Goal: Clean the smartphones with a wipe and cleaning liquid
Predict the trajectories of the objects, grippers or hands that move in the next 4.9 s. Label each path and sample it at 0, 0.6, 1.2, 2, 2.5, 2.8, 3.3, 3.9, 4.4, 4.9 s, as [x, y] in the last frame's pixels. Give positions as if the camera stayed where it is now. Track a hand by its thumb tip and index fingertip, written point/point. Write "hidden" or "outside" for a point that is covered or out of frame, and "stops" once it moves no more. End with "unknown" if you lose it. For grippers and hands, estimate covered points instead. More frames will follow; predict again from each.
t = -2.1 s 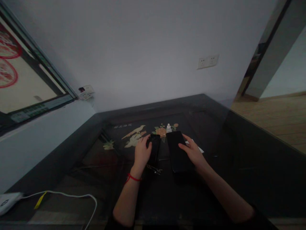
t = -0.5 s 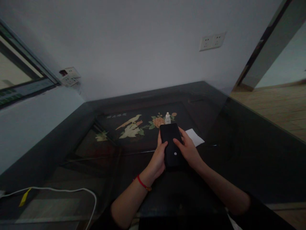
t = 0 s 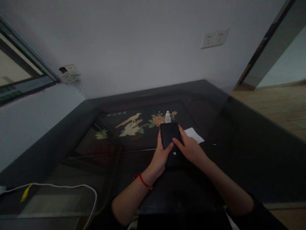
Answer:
black smartphone with shiny edges: [172, 144] [164, 139] [162, 135] [168, 140] [176, 148] [176, 148] [171, 145] stops
black phone case: [172, 144] [164, 139] [162, 135] [167, 140] [176, 148] [175, 147] [171, 144] hidden hidden hidden
white wipe: [194, 135] [194, 135] [194, 135] [194, 135] [194, 135] [194, 135] [194, 135] [194, 135] [194, 135] [188, 139]
left hand: [174, 142]/[160, 130] [167, 137]/[154, 127] [163, 135]/[151, 124] [169, 139]/[159, 126] [177, 148]/[167, 130] [177, 147]/[168, 130] [169, 141]/[164, 131] [169, 143]/[164, 134] [168, 142]/[162, 133] [168, 142]/[163, 129]
right hand: [173, 138]/[178, 125] [173, 141]/[172, 131] [170, 147]/[168, 148] [176, 139]/[175, 140] [185, 128]/[181, 131] [184, 127]/[179, 127] [175, 142]/[173, 132] [178, 138]/[177, 134] [177, 136]/[177, 132] [185, 138]/[184, 132]

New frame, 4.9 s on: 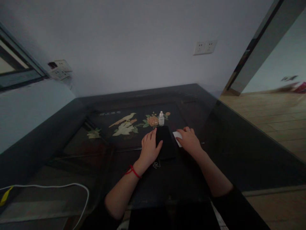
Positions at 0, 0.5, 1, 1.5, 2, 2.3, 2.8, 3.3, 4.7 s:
left hand: [161, 141]/[156, 129] [161, 140]/[156, 130] [159, 140]/[155, 130] [155, 136]/[155, 129] [146, 130]/[147, 132] [146, 130]/[148, 132] [155, 138]/[154, 130] [159, 142]/[155, 135] [165, 163]/[155, 135]
right hand: [177, 137]/[176, 131] [168, 122]/[168, 117] [161, 121]/[161, 118] [173, 120]/[173, 120] [187, 124]/[190, 130] [182, 128]/[185, 133] [174, 134]/[174, 134] [174, 136]/[172, 133] [172, 137]/[170, 134]

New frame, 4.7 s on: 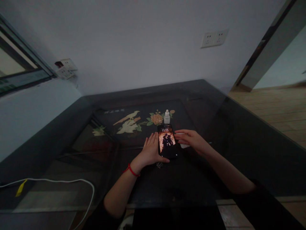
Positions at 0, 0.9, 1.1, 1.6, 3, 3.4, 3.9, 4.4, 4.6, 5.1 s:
black smartphone with shiny edges: [168, 141] [168, 141] [167, 141] [167, 141] [163, 140] [161, 145] [161, 145] [160, 148] stops
left hand: [169, 162]/[159, 133] [169, 162]/[157, 134] [169, 162]/[158, 134] [169, 162]/[158, 133] [159, 134]/[160, 129] [160, 136]/[158, 138] [160, 137]/[156, 139] [161, 137]/[154, 142] stops
right hand: [177, 136]/[175, 133] [177, 137]/[174, 135] [176, 136]/[173, 134] [177, 136]/[173, 133] [177, 137]/[172, 133] [179, 150]/[168, 143] [179, 152]/[168, 143] [178, 154]/[167, 142] [178, 154]/[167, 143] [178, 155]/[168, 146]

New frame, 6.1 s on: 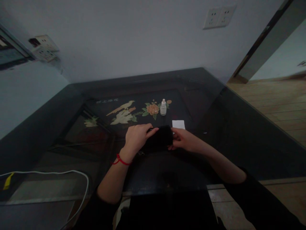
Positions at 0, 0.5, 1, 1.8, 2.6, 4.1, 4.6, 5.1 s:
black smartphone with shiny edges: [155, 139] [156, 139] [156, 141] [156, 148] [156, 148] [134, 131] [142, 135] [145, 132]
dark smartphone with charm strap: hidden hidden hidden hidden hidden [135, 149] [148, 142] [153, 139]
black phone case: hidden hidden [157, 145] [158, 150] [159, 149] [166, 137] stops
left hand: [158, 129]/[150, 133] [155, 127]/[149, 134] [157, 129]/[150, 137] [161, 136]/[154, 140] [161, 136]/[159, 138] [129, 112]/[130, 106] [143, 114]/[142, 114] [154, 118]/[144, 115]
right hand: [172, 145]/[164, 137] [173, 147]/[164, 138] [173, 144]/[164, 139] [174, 146]/[162, 140] [174, 145]/[163, 136] [178, 124]/[174, 122] [162, 120]/[159, 120] unknown

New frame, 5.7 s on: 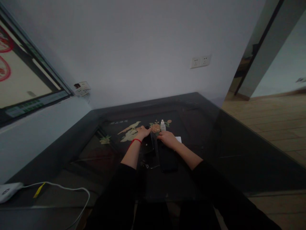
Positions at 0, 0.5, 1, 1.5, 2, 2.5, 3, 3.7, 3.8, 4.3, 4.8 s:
white dropper cap: [163, 122] [163, 122] [163, 122] [162, 122] [162, 122] [163, 122] [163, 122] [162, 122] [162, 122] [177, 122] [177, 134]
right hand: [160, 138]/[158, 140] [157, 138]/[156, 134] [165, 119]/[164, 118] [162, 124]/[162, 123] [163, 122]/[160, 123] [162, 123]/[161, 123] [163, 123]/[162, 122] [163, 122]/[163, 123] [163, 122]/[163, 122] [178, 120]/[180, 120] [177, 132]/[178, 133]

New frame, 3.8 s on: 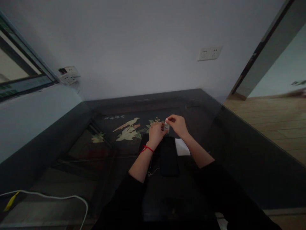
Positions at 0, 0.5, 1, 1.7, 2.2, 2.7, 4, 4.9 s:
white wipe: [182, 147] [182, 147] [182, 147] [182, 147] [182, 147] [182, 147] [173, 142] [185, 137]
white dropper cap: [166, 121] [187, 123] [185, 137] [170, 116] [167, 121] stops
left hand: [167, 131]/[165, 126] [168, 130]/[166, 126] [167, 130]/[165, 126] [168, 131]/[166, 126] [168, 131]/[165, 127] [168, 130]/[165, 125] [173, 152]/[169, 135] [160, 149]/[159, 144]
right hand: [166, 121]/[166, 121] [187, 120]/[188, 120] [185, 134]/[185, 136] [169, 115]/[169, 115] [167, 122]/[167, 122] [173, 125]/[176, 124] [172, 142]/[174, 133] [180, 134]/[184, 136]

